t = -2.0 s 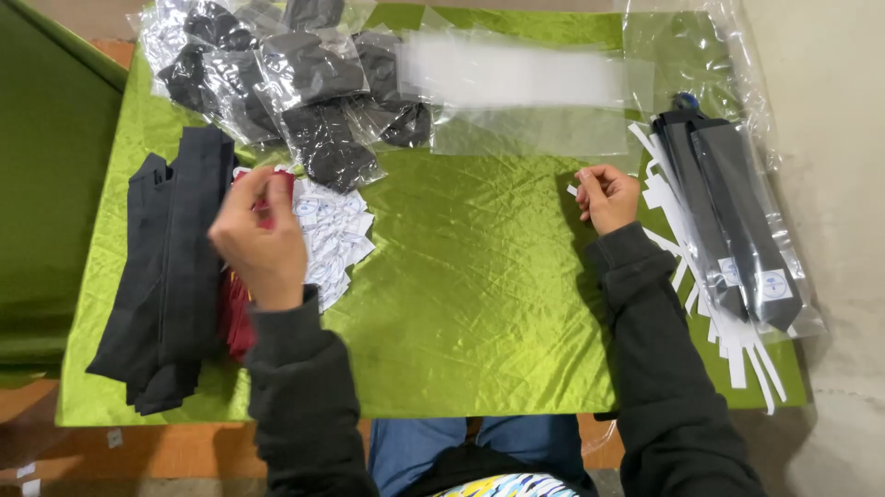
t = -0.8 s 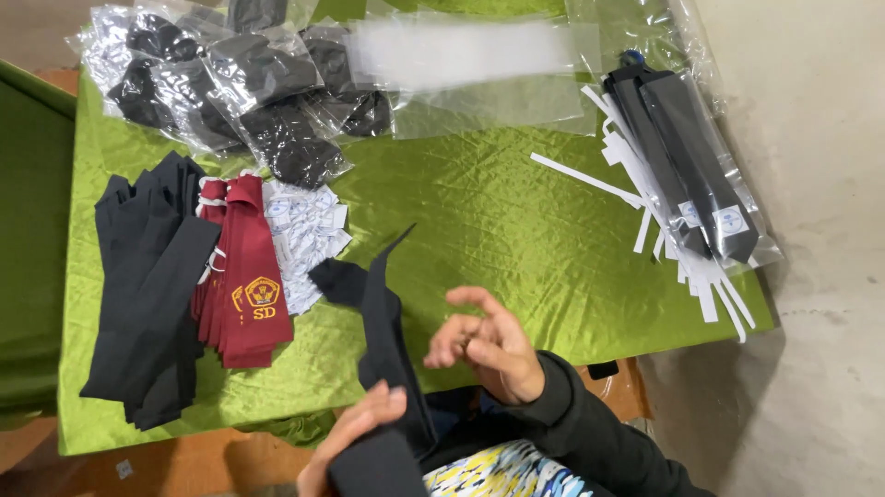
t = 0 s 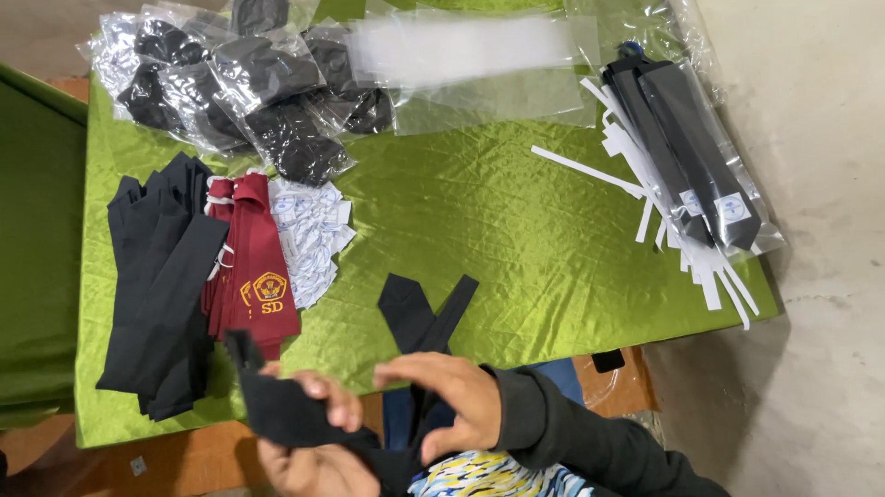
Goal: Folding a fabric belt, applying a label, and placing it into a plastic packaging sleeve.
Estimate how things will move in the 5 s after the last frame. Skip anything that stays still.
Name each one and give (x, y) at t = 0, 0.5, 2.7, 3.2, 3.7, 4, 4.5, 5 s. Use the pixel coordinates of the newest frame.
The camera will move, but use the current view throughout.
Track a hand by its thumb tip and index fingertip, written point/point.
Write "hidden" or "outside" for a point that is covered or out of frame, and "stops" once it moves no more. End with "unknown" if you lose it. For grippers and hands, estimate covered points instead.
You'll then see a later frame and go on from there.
black fabric necktie (belt strip): (362, 445) (324, 331) (366, 313) (363, 305) (382, 292) (425, 253) stops
left hand: (321, 429)/(283, 375) (126, 435)/(90, 432) (224, 471)/(194, 476) unknown
right hand: (421, 460)/(378, 386) (515, 212)/(508, 201) (481, 165)/(490, 146) (482, 162)/(503, 160) (520, 136)/(526, 123) (572, 115)/(578, 112) (563, 127)/(567, 118) (553, 140)/(562, 129)

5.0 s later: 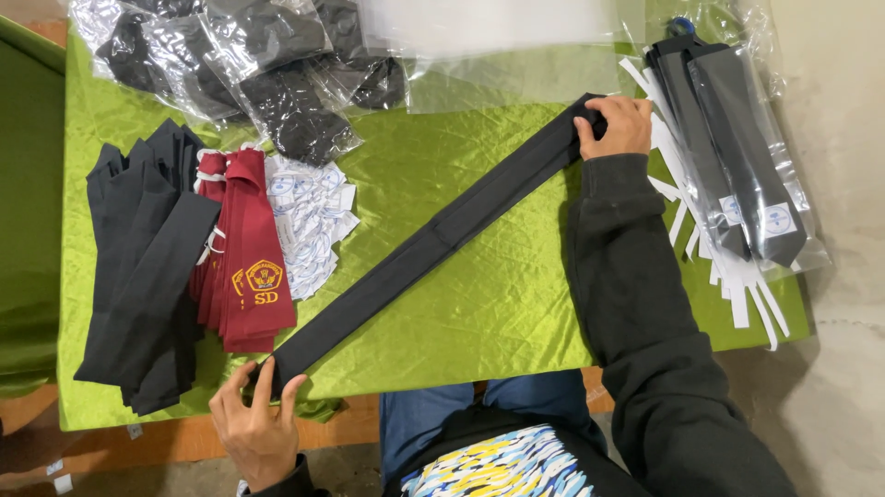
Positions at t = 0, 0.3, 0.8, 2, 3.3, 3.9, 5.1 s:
black fabric necktie (belt strip): (429, 243) (423, 246) (417, 247) (407, 259) (393, 270) stops
left hand: (301, 376)/(269, 362) (281, 384)/(272, 376) (262, 395)/(261, 388) (230, 423)/(204, 411) (180, 454)/(185, 437) (166, 458)/(190, 438) (196, 460)/(185, 434)
right hand: (578, 117)/(589, 105) (578, 116)/(586, 111) (578, 119)/(581, 109) (574, 113)/(583, 108) (470, 237)/(481, 212) (448, 235)/(464, 238) (416, 253)/(432, 260)

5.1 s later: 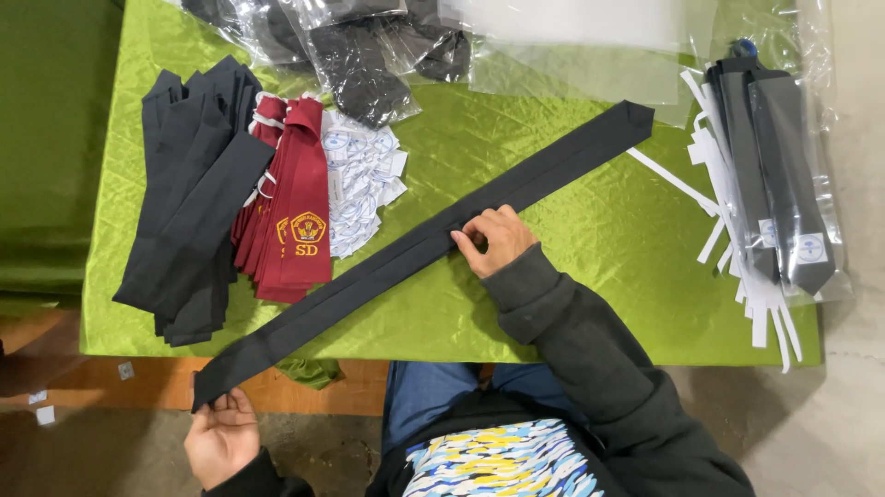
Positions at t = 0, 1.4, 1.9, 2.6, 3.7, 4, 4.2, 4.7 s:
black fabric necktie (belt strip): (419, 246) (418, 249) (469, 239) (481, 231) (472, 233) stops
left hand: (202, 408)/(193, 381) (167, 427)/(146, 396) (204, 392)/(169, 375) (234, 374)/(231, 344) (223, 390)/(204, 366) (222, 403)/(174, 379) (230, 403)/(205, 382) (247, 414)/(221, 390)
right hand: (454, 234)/(469, 243) (626, 123)/(644, 117) (706, 93)/(713, 102) (438, 297)/(441, 249) (443, 292)/(446, 265) (443, 289)/(443, 264) (445, 287)/(443, 262) (474, 259)/(475, 241)

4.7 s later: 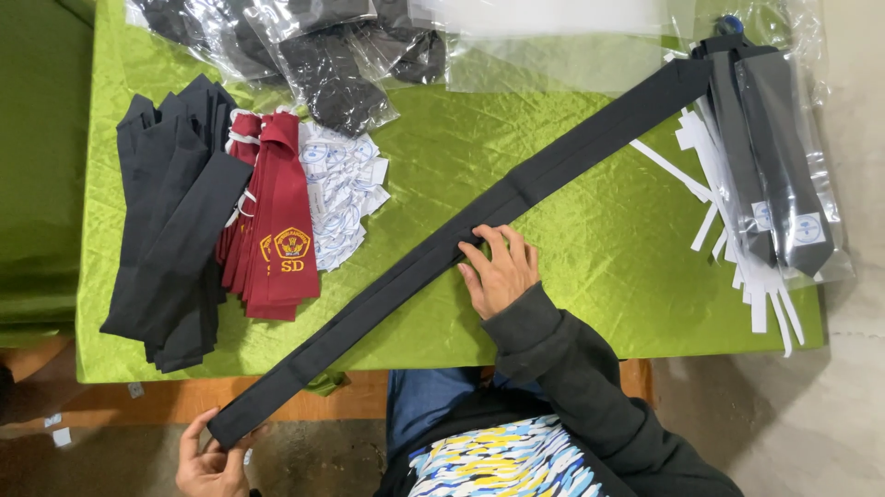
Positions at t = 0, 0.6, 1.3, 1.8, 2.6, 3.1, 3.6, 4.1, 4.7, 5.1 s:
black fabric necktie (belt strip): (456, 240) (454, 240) (455, 238) (454, 237) (462, 233) (500, 213) (506, 205) (525, 195) (523, 188) (516, 187)
left hand: (248, 434)/(221, 412) (254, 432)/(221, 413) (233, 419)/(222, 425) (218, 415)/(204, 418) (197, 375)/(136, 366) (460, 264)/(446, 230) (418, 265)/(424, 212) (417, 311)/(401, 262) (393, 311)/(390, 280) (386, 314)/(385, 286)
right hand: (463, 264)/(464, 246) (463, 259)/(466, 223) (431, 301)/(430, 264) (432, 299)/(431, 264) (431, 296)/(431, 261) (436, 333)/(434, 263) (445, 261)/(438, 260) (506, 200)/(476, 202) (504, 204)/(511, 189) (495, 204)/(506, 189)

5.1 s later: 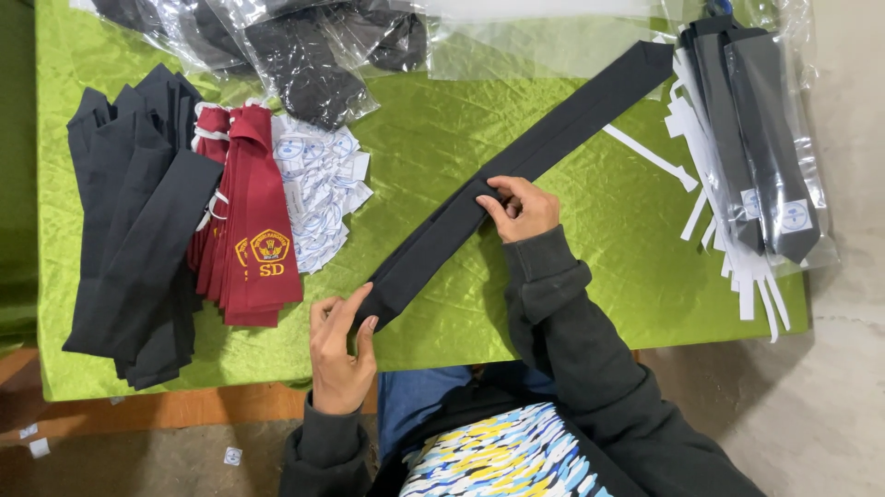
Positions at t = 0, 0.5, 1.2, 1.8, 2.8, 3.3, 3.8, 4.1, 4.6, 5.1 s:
left hand: (370, 316)/(367, 288) (373, 322)/(366, 292) (401, 338)/(395, 321) (390, 347)/(379, 354) (397, 341)/(394, 325) (431, 327)/(394, 294) (408, 338)/(394, 301) (411, 338)/(391, 300) (414, 334)/(389, 298) (403, 330)/(401, 304)
right hand: (480, 196)/(491, 181) (481, 196)/(492, 190) (475, 203)/(493, 199) (502, 199)/(509, 197) (496, 197)/(504, 188) (493, 199)/(500, 189) (493, 199)/(502, 193) (492, 199)/(499, 195) (492, 203)/(499, 195) (499, 207)/(495, 204)

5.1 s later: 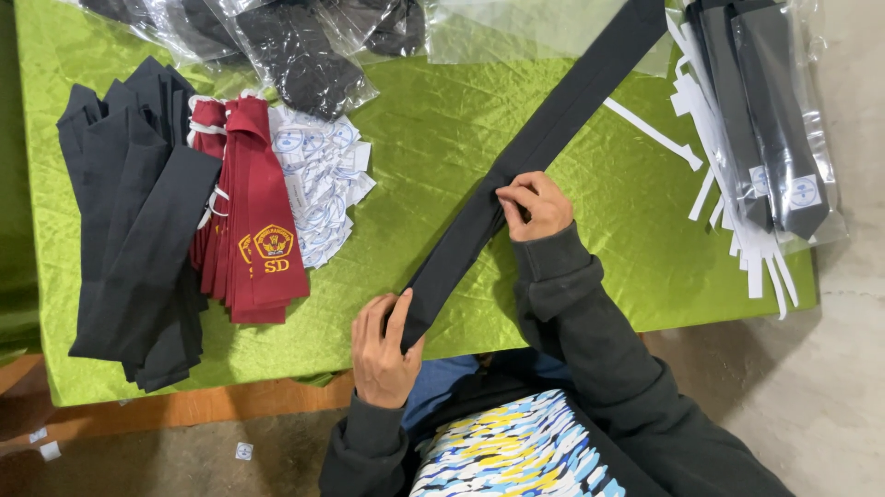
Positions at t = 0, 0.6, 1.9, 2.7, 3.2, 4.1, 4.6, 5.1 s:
left hand: (411, 322)/(409, 295) (420, 332)/(405, 305) (405, 329)/(383, 305) (393, 335)/(418, 301) (404, 330)/(420, 302) (405, 326)/(416, 302) (412, 328)/(417, 303) (407, 330)/(412, 314)
right hand: (504, 193)/(500, 191) (507, 196)/(503, 194) (489, 237)/(502, 198) (483, 237)/(475, 207) (479, 247)/(490, 214) (456, 273)/(472, 216) (490, 196)/(512, 183) (492, 195)/(499, 190)

